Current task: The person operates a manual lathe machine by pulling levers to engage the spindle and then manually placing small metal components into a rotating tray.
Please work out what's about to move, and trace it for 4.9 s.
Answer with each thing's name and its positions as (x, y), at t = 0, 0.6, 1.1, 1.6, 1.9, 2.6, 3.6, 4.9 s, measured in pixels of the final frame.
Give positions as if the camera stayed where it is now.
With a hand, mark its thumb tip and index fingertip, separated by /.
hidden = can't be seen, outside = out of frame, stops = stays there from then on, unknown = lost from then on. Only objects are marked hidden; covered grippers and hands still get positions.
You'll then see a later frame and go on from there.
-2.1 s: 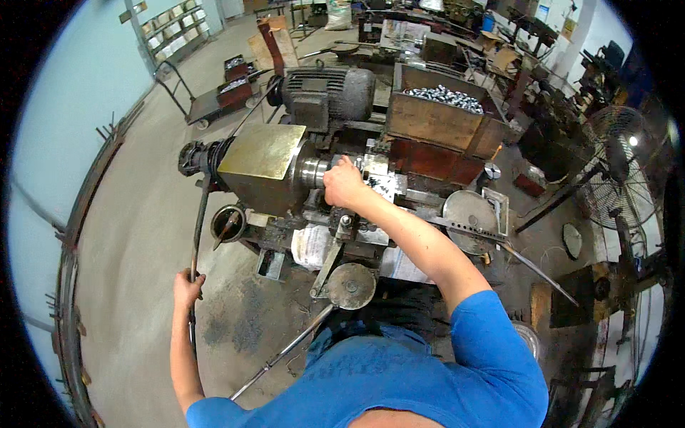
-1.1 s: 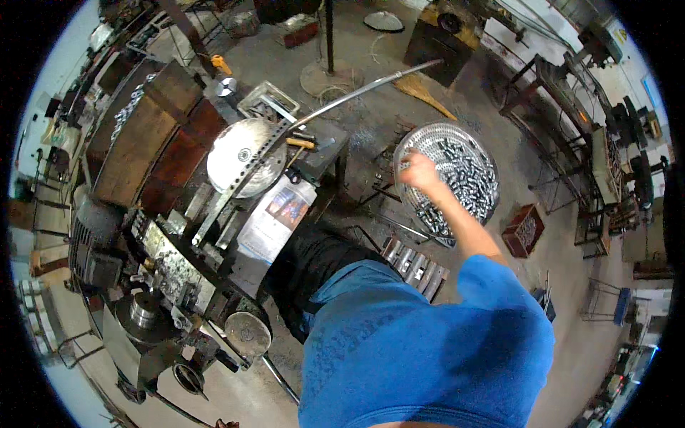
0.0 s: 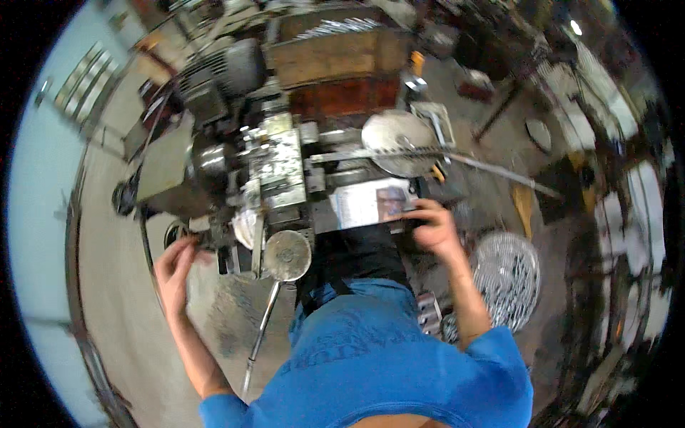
long dark curved clamp lever: (150, 267) (150, 267) (159, 307) (168, 301) (144, 311) (153, 320) stops
shiny steel feed lever: (503, 173) (503, 173) (503, 173) (505, 174) (506, 174) (509, 174) (460, 223) (504, 170)
small shiny metal part: (409, 213) (283, 217) (243, 149) (249, 143) (250, 142) (242, 157) stops
left hand: (190, 252)/(193, 242) (271, 231)/(272, 237) (163, 322)/(153, 316) (181, 329)/(176, 331) (142, 331)/(139, 330) (229, 276)/(224, 269) (235, 329)/(233, 326) (238, 265)/(231, 271)
right hand: (419, 237)/(411, 219) (296, 253)/(278, 237) (248, 166)/(246, 158) (233, 159)/(238, 150) (228, 154)/(232, 149) (422, 169)/(419, 157) (467, 257)/(476, 250) (457, 219)/(463, 203)

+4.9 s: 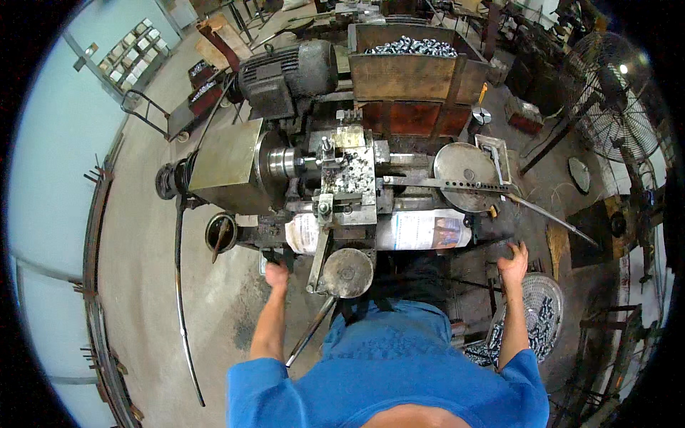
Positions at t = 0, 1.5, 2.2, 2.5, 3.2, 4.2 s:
long dark curved clamp lever: (179, 300) (200, 270) (181, 241) (181, 261) (201, 274) (207, 289)
small shiny metal part: (309, 163) (359, 59) hidden hidden hidden hidden
small shiny metal part: hidden hidden hidden hidden (535, 282) (315, 153)
left hand: (281, 260)/(272, 265) (213, 282)/(212, 282) (213, 271)/(211, 274) (197, 277)/(197, 276) (213, 284)/(209, 284) (218, 312)/(211, 313)
right hand: (504, 259)/(512, 245) (366, 94)/(363, 72) (515, 320)/(523, 321) (519, 319)/(521, 321) (527, 286)/(529, 288) (314, 173)/(315, 160)

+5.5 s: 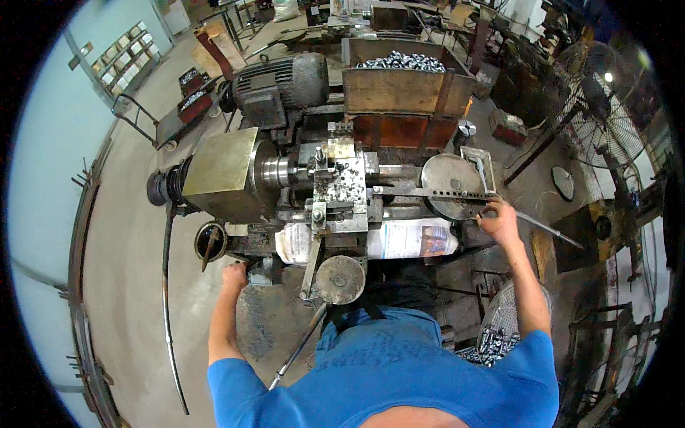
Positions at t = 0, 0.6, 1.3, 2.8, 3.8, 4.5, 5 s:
long dark curved clamp lever: (166, 305) (166, 305) (166, 305) (166, 305) (187, 285) (190, 235) (183, 260)
shiny steel feed lever: (541, 225) (516, 252) (491, 287) (536, 229) stops
small shiny metal part: (302, 171) (302, 171) (302, 171) (302, 171) (355, 52) hidden hidden
left hand: (244, 275)/(243, 270) (246, 330)/(242, 323) (257, 327)/(254, 322) (220, 267)/(212, 263) (199, 297)/(195, 300) (210, 291)/(213, 299) (198, 287)/(200, 294)
right hand: (485, 219)/(486, 208) (519, 268)/(527, 259) (490, 300)/(501, 295) (353, 191)/(348, 173) (365, 101)/(352, 66) (495, 326)/(501, 327) (507, 338)/(510, 337)

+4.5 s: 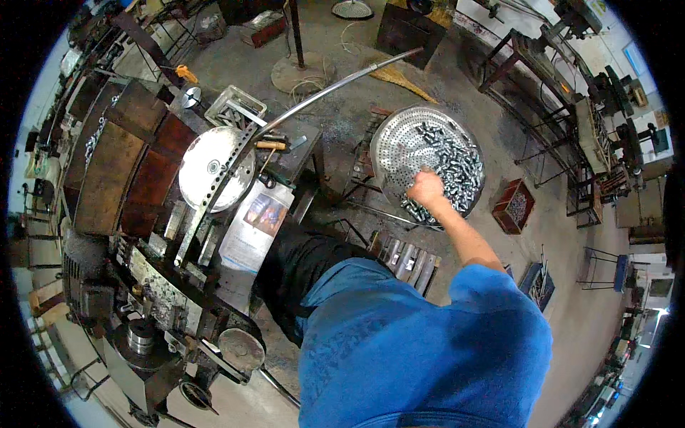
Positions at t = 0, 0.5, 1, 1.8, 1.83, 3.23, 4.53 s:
long dark curved clamp lever: (180, 422) outside outside outside outside outside outside
small shiny metal part: hidden (431, 167) (358, 145) (146, 312) stops
left hand: (229, 427)/(237, 426) outside outside outside outside (234, 375)/(225, 374) (236, 373)/(231, 376)
right hand: (408, 189)/(414, 182) (432, 179)/(435, 173) (370, 158)/(358, 154) (156, 324)/(150, 316) (155, 326)/(150, 317) (354, 92)/(350, 78) (342, 87)/(338, 63)

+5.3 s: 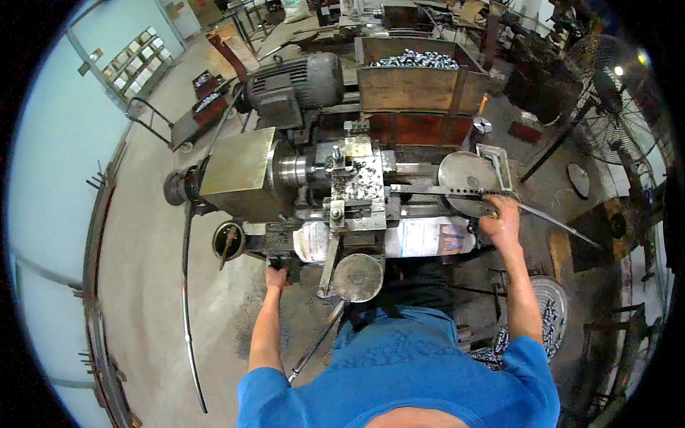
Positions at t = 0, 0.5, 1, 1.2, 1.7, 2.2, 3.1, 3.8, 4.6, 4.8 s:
long dark curved clamp lever: (185, 310) (185, 310) (185, 310) (183, 303) (200, 288) (201, 260) (202, 285) (201, 328) (199, 303) (206, 305)
small shiny metal part: (318, 169) (318, 169) (318, 168) (304, 172) (329, 109) hidden hidden hidden hidden hidden
small shiny metal part: hidden hidden hidden hidden hidden hidden hidden (363, 226) (318, 164) (317, 165)
left hand: (286, 265)/(283, 270) (283, 273)/(274, 271) (204, 271)/(196, 266) (183, 308)/(183, 313) (214, 299)/(213, 303) (210, 299)/(212, 302) (210, 302)/(199, 296) (353, 232)/(356, 228) (205, 308)/(195, 297) (225, 329)/(214, 329)
right hand: (487, 218)/(489, 199) (472, 221)/(471, 203) (332, 186)/(327, 171) (320, 196)/(316, 184) (341, 138)/(337, 124) (434, 262)/(434, 242) (525, 307)/(530, 310) (381, 262)/(364, 244) (327, 183)/(325, 174) (324, 183)/(323, 173)

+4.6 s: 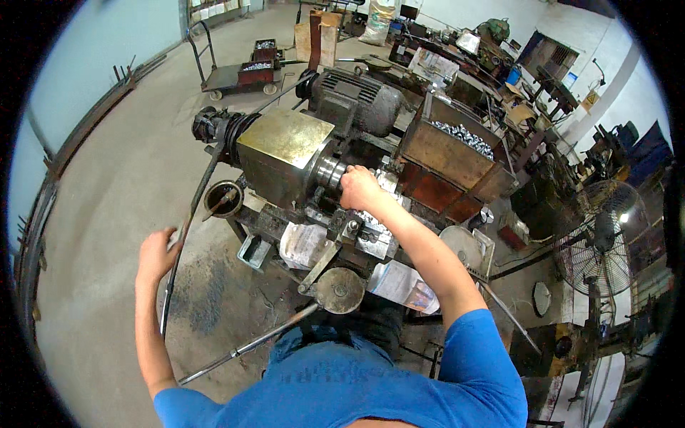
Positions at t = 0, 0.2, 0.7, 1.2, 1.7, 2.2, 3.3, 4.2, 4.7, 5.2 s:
long dark curved clamp lever: (181, 238) (180, 244) (145, 228) (151, 236) (151, 236) (151, 236) (151, 236) (151, 236) (178, 231) (183, 214)
shiny steel feed lever: (512, 316) (512, 316) (512, 316) (512, 316) (511, 317) (466, 353) (507, 320) stops
left hand: (179, 246)/(173, 230) (184, 276)/(172, 271) (136, 242)/(136, 240) (230, 252)/(223, 243) (234, 250)/(235, 242) (204, 305)/(204, 304) (247, 247)/(239, 238) (189, 205)/(189, 199) (187, 248)/(178, 249) (191, 230)/(187, 228)
right hand: (350, 197)/(351, 188) (348, 195)/(350, 187) (341, 178)/(344, 174) (425, 212)/(424, 203) (499, 317)/(508, 306) (456, 360)/(467, 359) (485, 320)/(506, 307) (360, 208)/(360, 195) (340, 198)/(342, 192) (433, 168)/(444, 142)

